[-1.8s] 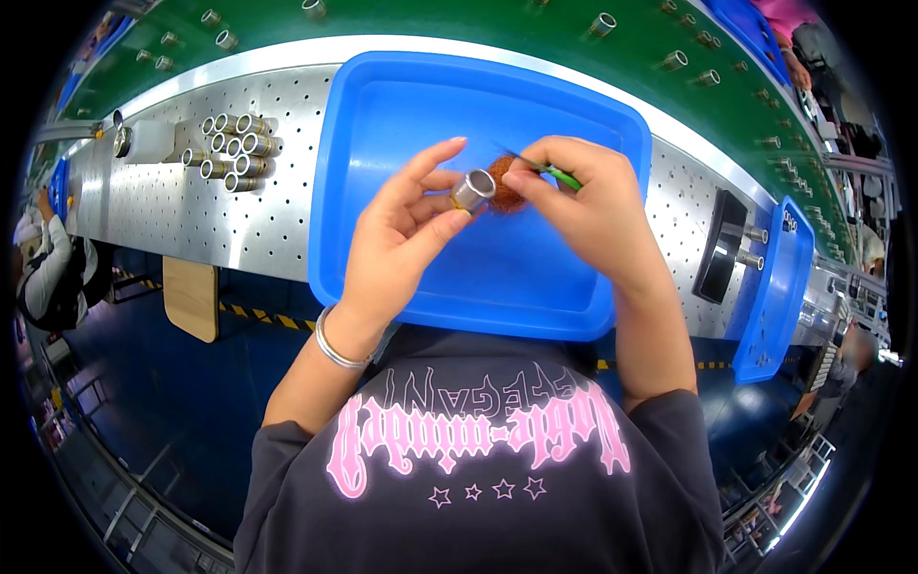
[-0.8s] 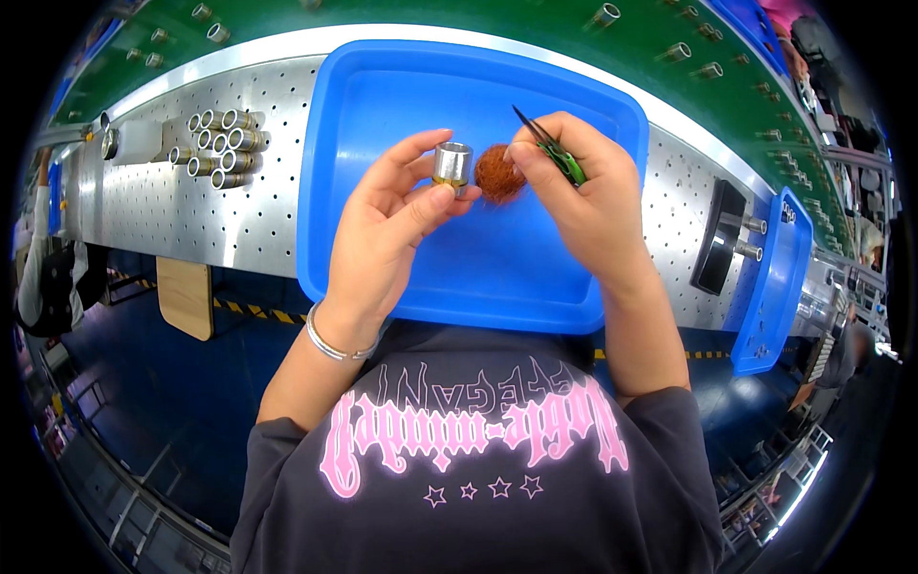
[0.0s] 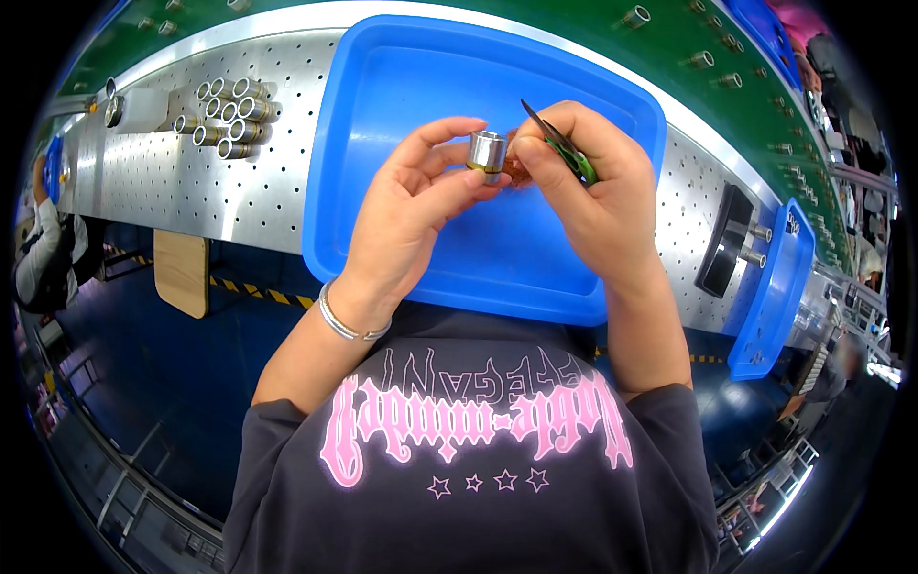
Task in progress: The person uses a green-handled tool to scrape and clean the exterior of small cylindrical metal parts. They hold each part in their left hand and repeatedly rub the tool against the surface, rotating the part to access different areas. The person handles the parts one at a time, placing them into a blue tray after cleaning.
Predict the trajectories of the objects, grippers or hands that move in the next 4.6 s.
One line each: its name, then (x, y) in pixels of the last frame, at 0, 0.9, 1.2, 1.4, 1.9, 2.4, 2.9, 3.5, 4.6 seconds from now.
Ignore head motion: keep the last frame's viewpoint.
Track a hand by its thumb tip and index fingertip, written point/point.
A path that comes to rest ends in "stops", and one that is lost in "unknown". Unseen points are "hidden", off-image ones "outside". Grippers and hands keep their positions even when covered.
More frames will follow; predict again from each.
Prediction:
green-handled snips: (564, 145) (565, 134) (566, 131) (549, 142) (532, 158) (534, 160) (514, 158) (540, 143) (530, 171)
metal cylinder with yellow band: (486, 154) (490, 162) (488, 160) (461, 133) (466, 134) (468, 136) (460, 136) (463, 141) (450, 133)
left hand: (476, 172)/(479, 125) (484, 179)/(490, 129) (479, 174)/(485, 125) (455, 151)/(458, 107) (463, 155)/(456, 102) (465, 158)/(457, 102) (456, 154)/(457, 108) (465, 160)/(464, 108) (457, 155)/(451, 106)

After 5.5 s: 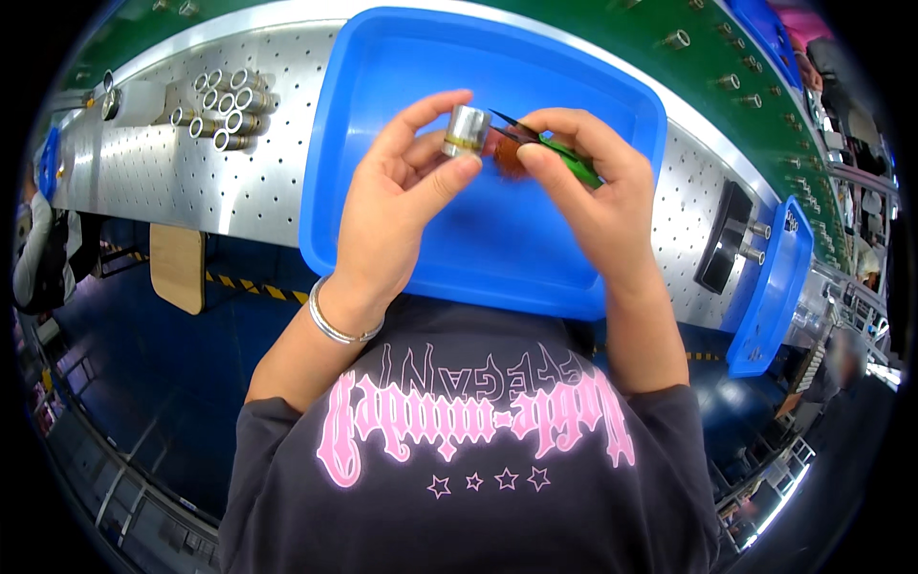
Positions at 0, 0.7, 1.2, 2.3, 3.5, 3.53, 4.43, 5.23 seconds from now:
green-handled snips: (551, 146) outside (578, 99) (579, 168) (621, 148) (620, 146) (559, 159) (564, 170)
metal cylinder with yellow band: (465, 132) outside hidden hidden hidden hidden hidden hidden
metal cylinder with yellow band: hidden outside (520, 81) (493, 140) (515, 158) (515, 158) (491, 130) (494, 139)
left hand: (483, 165)/(470, 99) outside (495, 101)/(503, 51) (484, 154)/(488, 99) (505, 172)/(512, 121) (503, 172)/(513, 122) (485, 148)/(486, 99) (492, 163)/(486, 102)
right hand: (517, 152)/(523, 133) outside (542, 95)/(536, 73) (536, 179)/(542, 181) (571, 155)/(569, 154) (570, 154)/(567, 154) (537, 164)/(545, 137) (542, 173)/(549, 154)

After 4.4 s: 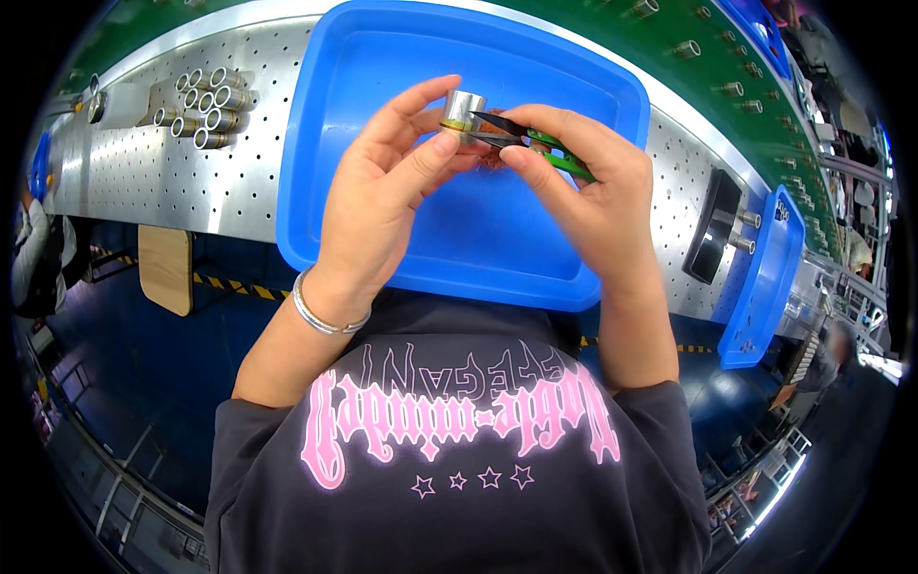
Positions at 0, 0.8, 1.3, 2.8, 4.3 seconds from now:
green-handled snips: (532, 142) (538, 153) (513, 146) (570, 141) (535, 155)
metal cylinder with yellow band: (462, 115) (464, 123) (461, 124) (477, 149) (454, 123)
left hand: (454, 132)/(457, 84) (461, 147)/(457, 87) (453, 143)/(456, 92) (472, 170)/(491, 117) (463, 150)/(455, 84)
right hand: (509, 148)/(518, 120) (515, 156)/(523, 137) (489, 154)/(501, 138) (524, 140)/(538, 123) (510, 156)/(515, 138)

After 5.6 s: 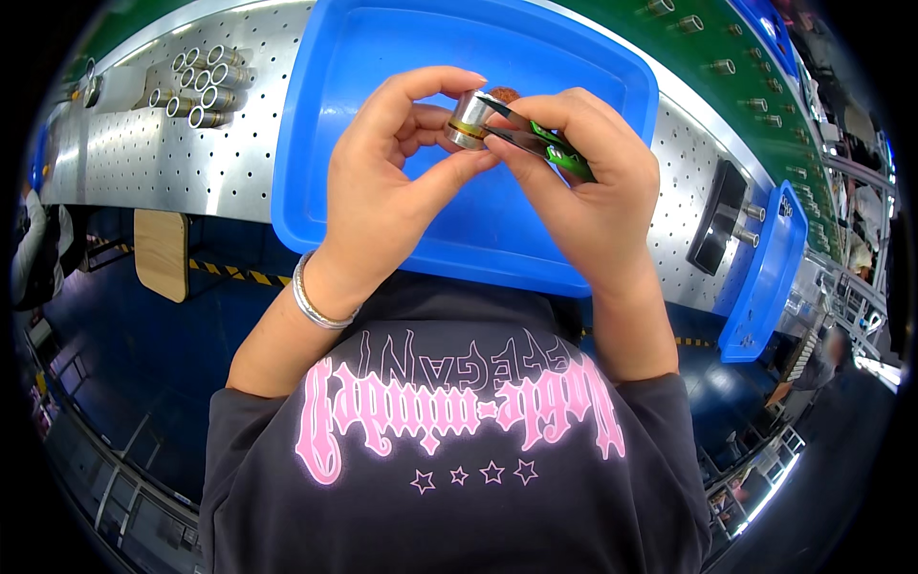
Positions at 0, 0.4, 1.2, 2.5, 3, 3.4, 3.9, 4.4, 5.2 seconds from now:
green-handled snips: (539, 139) (517, 145) (505, 93) (634, 68) (633, 52) (526, 110) (522, 85) (520, 117) (525, 103)
metal cylinder with yellow band: (472, 121) (472, 121) (492, 141) (470, 97) (486, 122) (459, 100) (454, 94) (444, 93) (459, 112)
left hand: (487, 158)/(471, 85) (481, 155)/(476, 89) (477, 166)/(482, 94) (453, 116)/(458, 63) (476, 141)/(480, 83) (448, 118)/(453, 67) (444, 111)/(449, 65) (445, 116)/(436, 57) (434, 112)/(448, 70)
right hand: (508, 143)/(509, 117) (508, 149)/(504, 123) (506, 107)/(511, 89) (572, 78)/(569, 69) (561, 61)/(567, 35) (486, 122)/(485, 85) (487, 104)/(493, 75) (497, 123)/(505, 104) (486, 92)/(477, 81)

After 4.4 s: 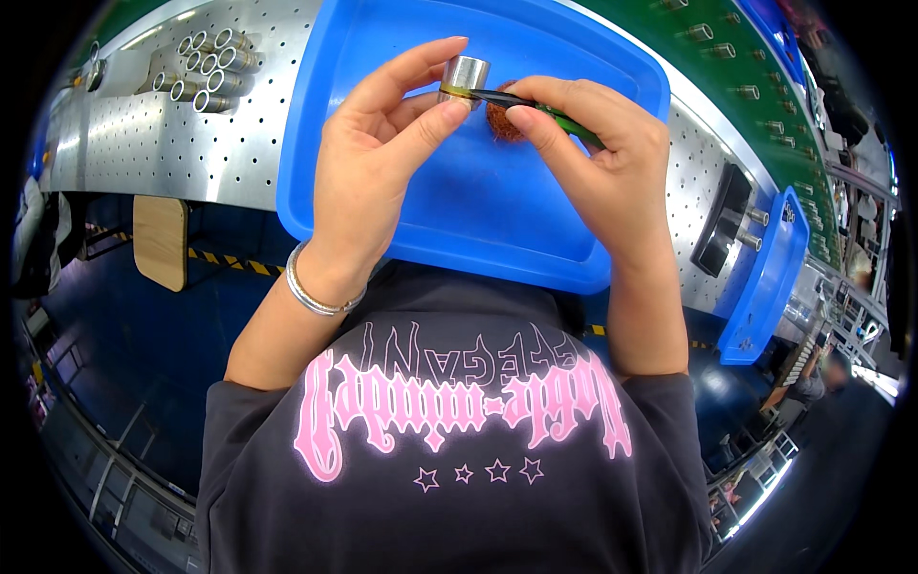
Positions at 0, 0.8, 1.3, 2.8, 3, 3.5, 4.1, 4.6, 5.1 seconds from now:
green-handled snips: (538, 110) (543, 97) outside (589, 105) (592, 115) (607, 141) (621, 106) (619, 106) (628, 81)
metal cylinder with yellow band: (462, 83) (476, 103) outside hidden hidden hidden hidden hidden hidden
metal cylinder with yellow band: hidden hidden hidden (454, 87) (469, 99) (485, 106) (505, 128) (502, 113) (500, 112)
left hand: (463, 106)/(455, 46) (451, 102)/(465, 60) (448, 143)/(463, 123) (448, 100)/(452, 52) (464, 107)/(470, 64) (478, 116)/(478, 60) (493, 139)/(497, 83) (491, 128)/(499, 80) (490, 125)/(499, 74)
right hand: (514, 115)/(523, 97) (504, 84)/(495, 73) outside (507, 122)/(509, 109) (514, 126)/(509, 123) (545, 145)/(544, 120) (566, 116)/(571, 116) (547, 103)/(550, 107) (564, 73)/(563, 67)

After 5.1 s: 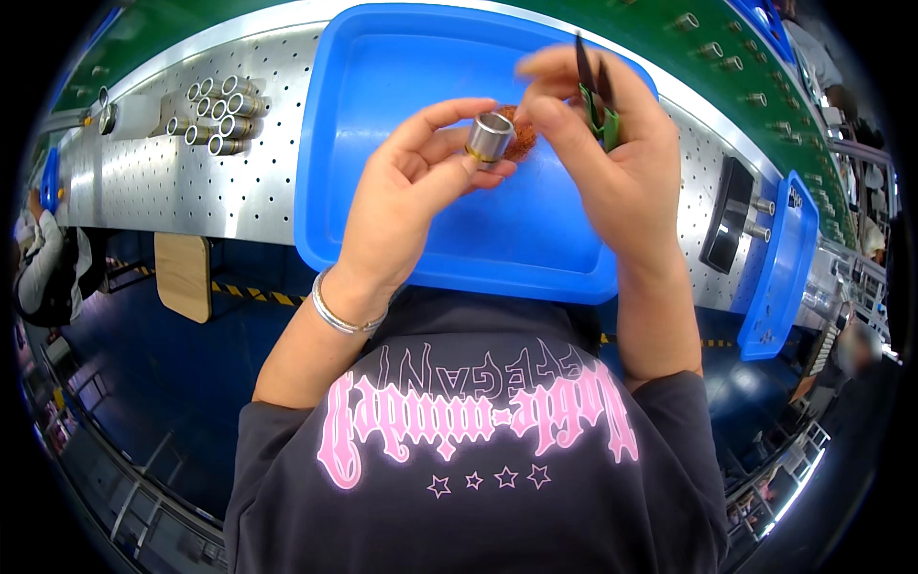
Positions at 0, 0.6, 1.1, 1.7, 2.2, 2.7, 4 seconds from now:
green-handled snips: (598, 96) (527, 137) (527, 142) (516, 132) (524, 139) (537, 140) (526, 150)
metal cylinder with yellow band: (489, 139) (456, 115) (456, 120) (448, 121) (452, 126) (465, 136) (452, 124)
left hand: (480, 153)/(485, 103) (456, 133)/(448, 84) (457, 142)/(448, 87) (444, 137)/(447, 89) (439, 137)/(451, 93) (463, 154)/(466, 100) (457, 147)/(451, 87)
right hand: (536, 98)/(537, 92) (505, 148)/(513, 122) (504, 148)/(509, 132) (476, 154)/(493, 129) (502, 146)/(500, 126) (513, 146)/(509, 123) (506, 155)/(508, 135)

